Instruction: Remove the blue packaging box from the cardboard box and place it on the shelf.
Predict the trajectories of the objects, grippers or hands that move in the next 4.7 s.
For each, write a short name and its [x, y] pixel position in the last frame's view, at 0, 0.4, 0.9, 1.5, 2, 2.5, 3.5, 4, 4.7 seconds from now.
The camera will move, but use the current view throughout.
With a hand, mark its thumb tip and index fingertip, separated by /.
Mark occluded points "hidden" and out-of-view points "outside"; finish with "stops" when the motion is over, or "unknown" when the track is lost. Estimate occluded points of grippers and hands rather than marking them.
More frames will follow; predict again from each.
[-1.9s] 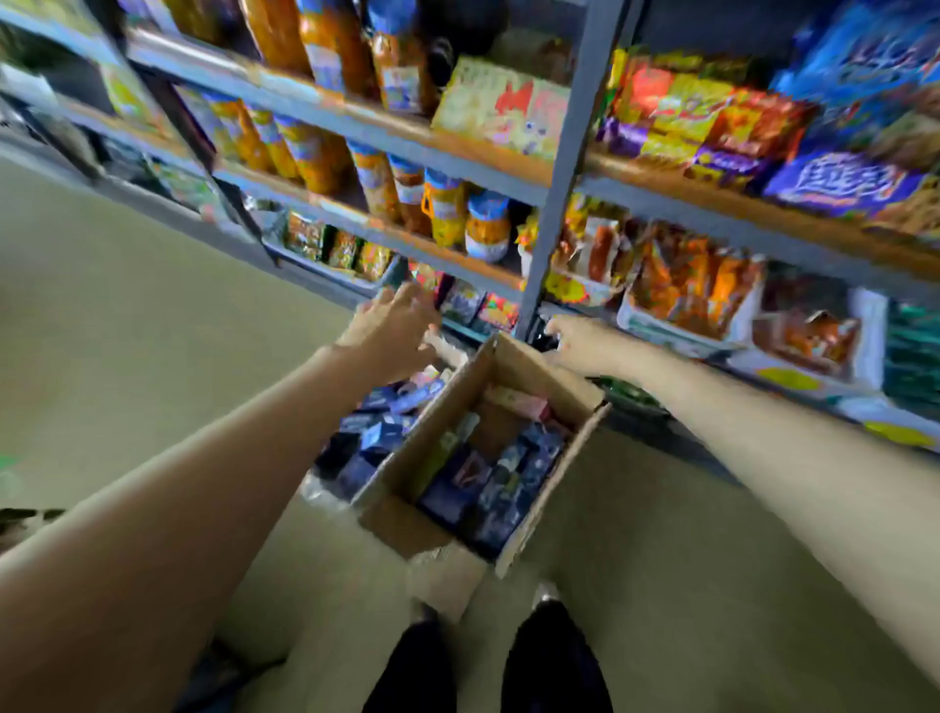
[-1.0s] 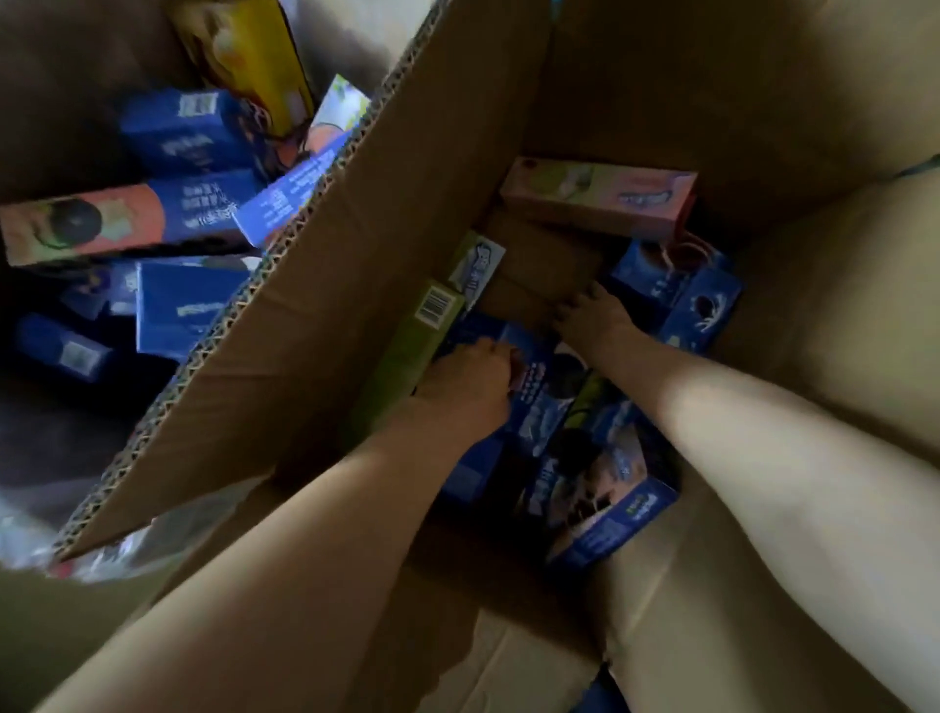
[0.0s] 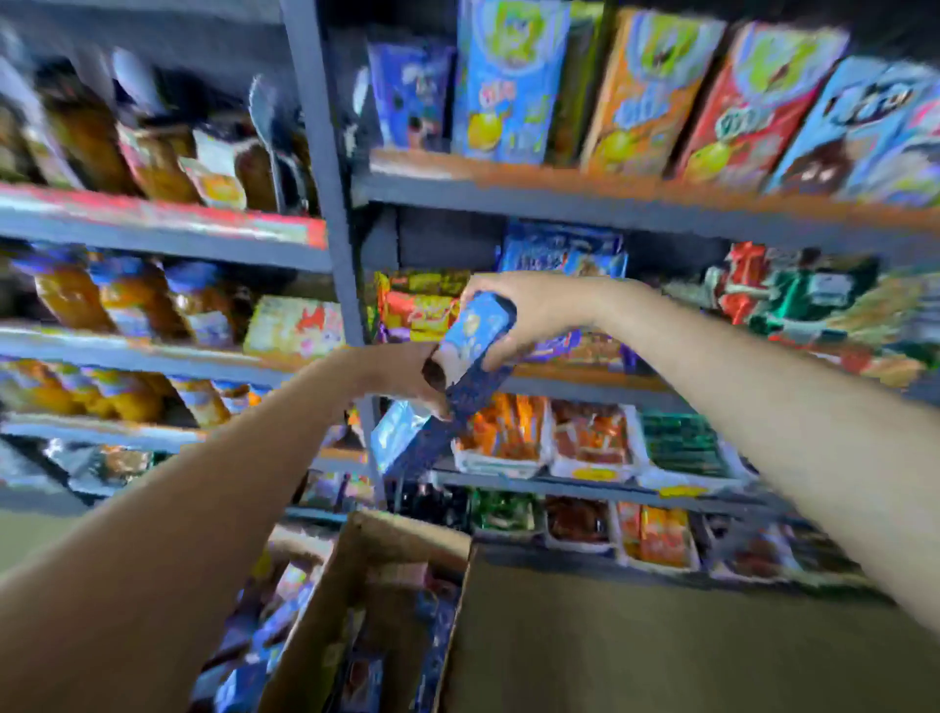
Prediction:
blue Oreo box: [444, 385] [869, 95] outside outside outside outside outside stops
left hand: [447, 425]/[451, 389] [848, 141]/[825, 99] outside outside outside outside outside [317, 458]/[324, 432] [360, 683]/[364, 657]
right hand: [483, 368]/[465, 315] outside outside outside outside outside outside [441, 455]/[427, 442] [409, 654]/[413, 628]

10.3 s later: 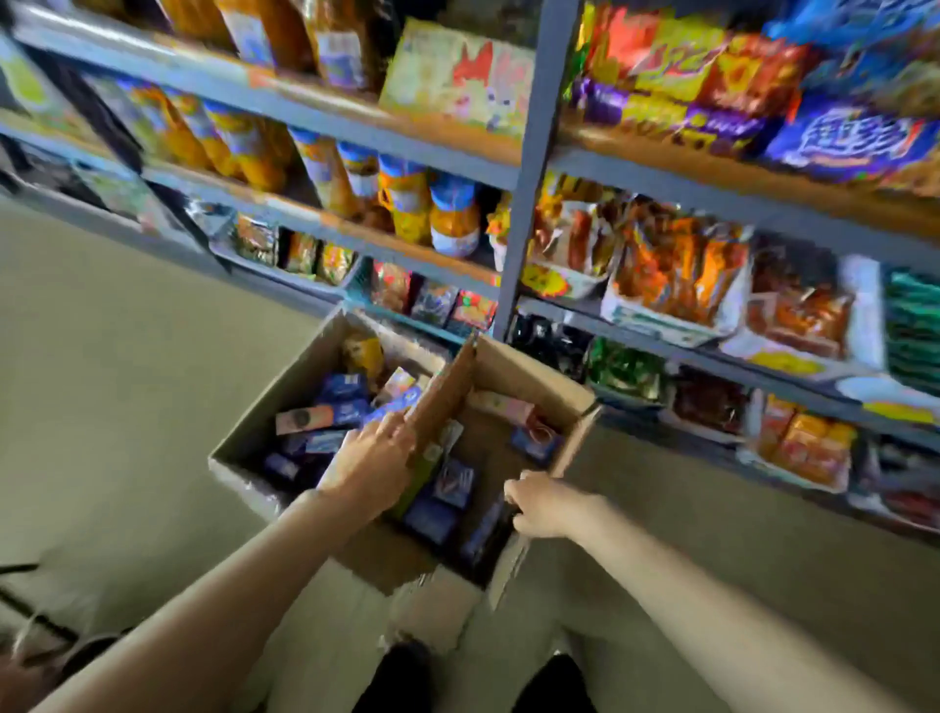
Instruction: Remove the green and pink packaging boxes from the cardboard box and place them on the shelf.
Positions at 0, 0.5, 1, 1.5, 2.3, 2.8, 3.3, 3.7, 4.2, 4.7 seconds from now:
pink Oreo wafer roll box: [485, 529] [492, 508] [455, 482] outside hidden hidden hidden hidden hidden hidden
left hand: [408, 451]/[414, 430] [431, 512]/[435, 494] [426, 499]/[426, 476] outside unknown
right hand: [518, 511]/[517, 497] [459, 519]/[481, 510] [479, 489]/[464, 484] outside unknown

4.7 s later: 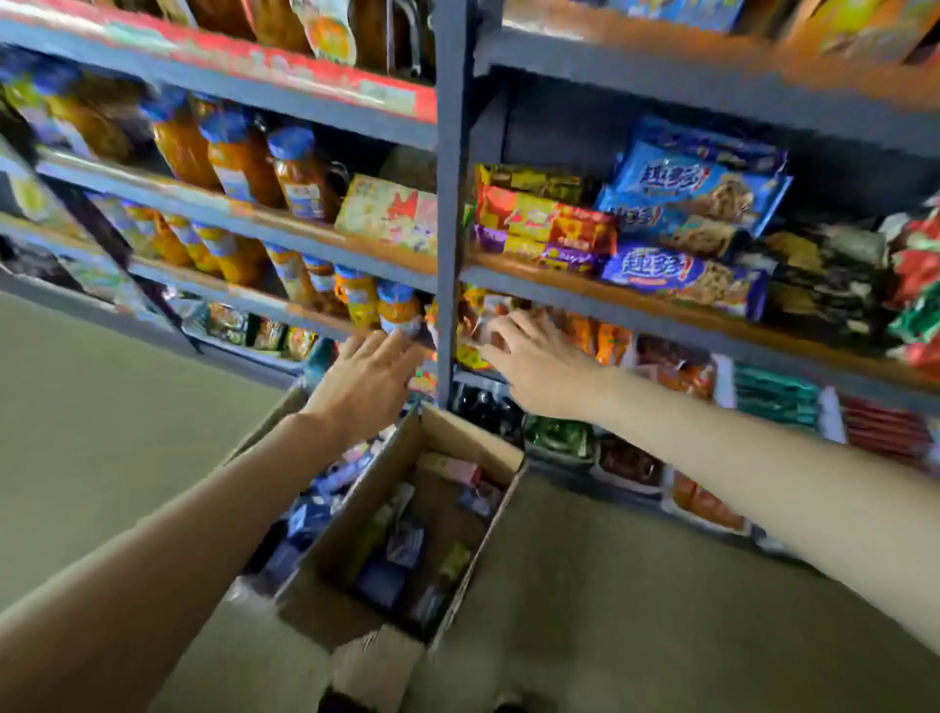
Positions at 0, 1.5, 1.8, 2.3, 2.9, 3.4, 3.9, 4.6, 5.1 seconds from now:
green and blue Oreo box: [367, 541] [370, 529] [372, 535] [405, 516] [716, 77] hidden hidden outside outside
left hand: [397, 393]/[408, 370] [358, 567]/[362, 549] [357, 568]/[365, 547] [379, 522]/[394, 499] [751, 80]/[749, 69] unknown
right hand: [512, 368]/[486, 340] [369, 543]/[385, 509] [379, 520]/[395, 504] [423, 508]/[431, 486] outside unknown

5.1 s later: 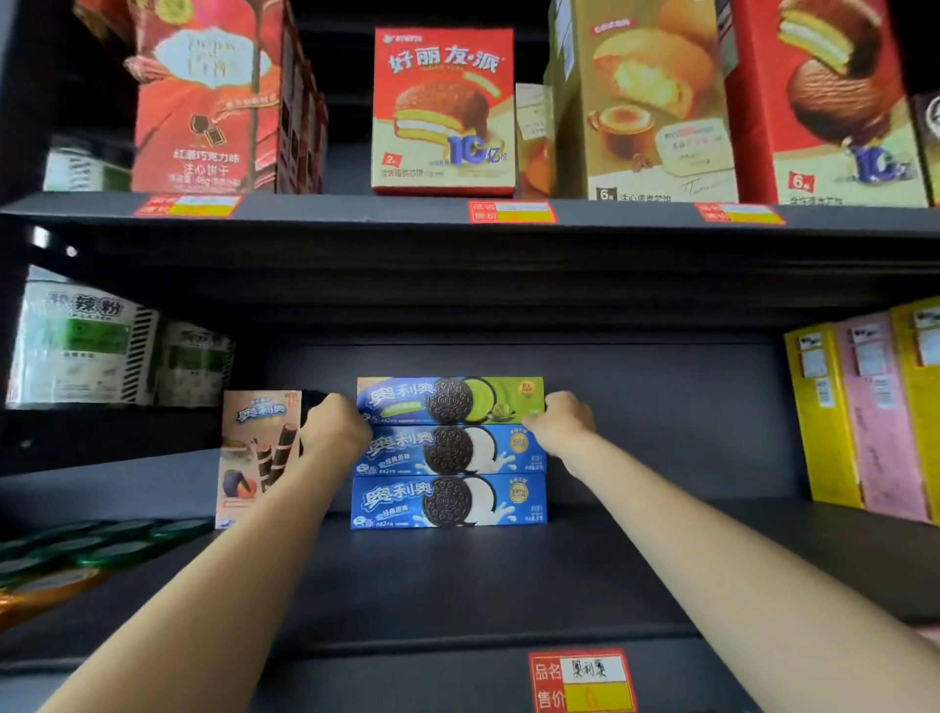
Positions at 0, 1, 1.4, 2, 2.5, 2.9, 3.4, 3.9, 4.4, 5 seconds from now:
green and blue Oreo box: hidden hidden hidden hidden hidden hidden hidden hidden [503, 458] [455, 503]

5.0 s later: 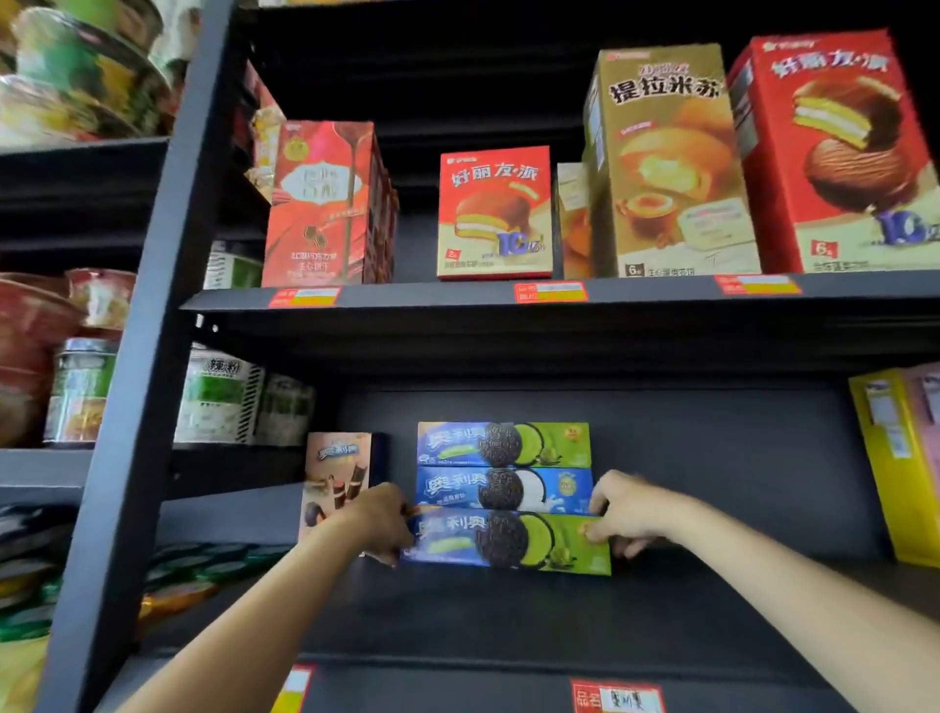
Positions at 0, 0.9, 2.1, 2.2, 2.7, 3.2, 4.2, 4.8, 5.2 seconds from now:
green and blue Oreo box: [505, 541] [520, 564] stops
long pink Oreo box: hidden hidden hidden hidden hidden hidden hidden [620, 497] [540, 466]
left hand: [400, 542]/[400, 542] [475, 533]/[493, 521] unknown
right hand: [580, 537]/[591, 520] [530, 567]/[533, 540] unknown

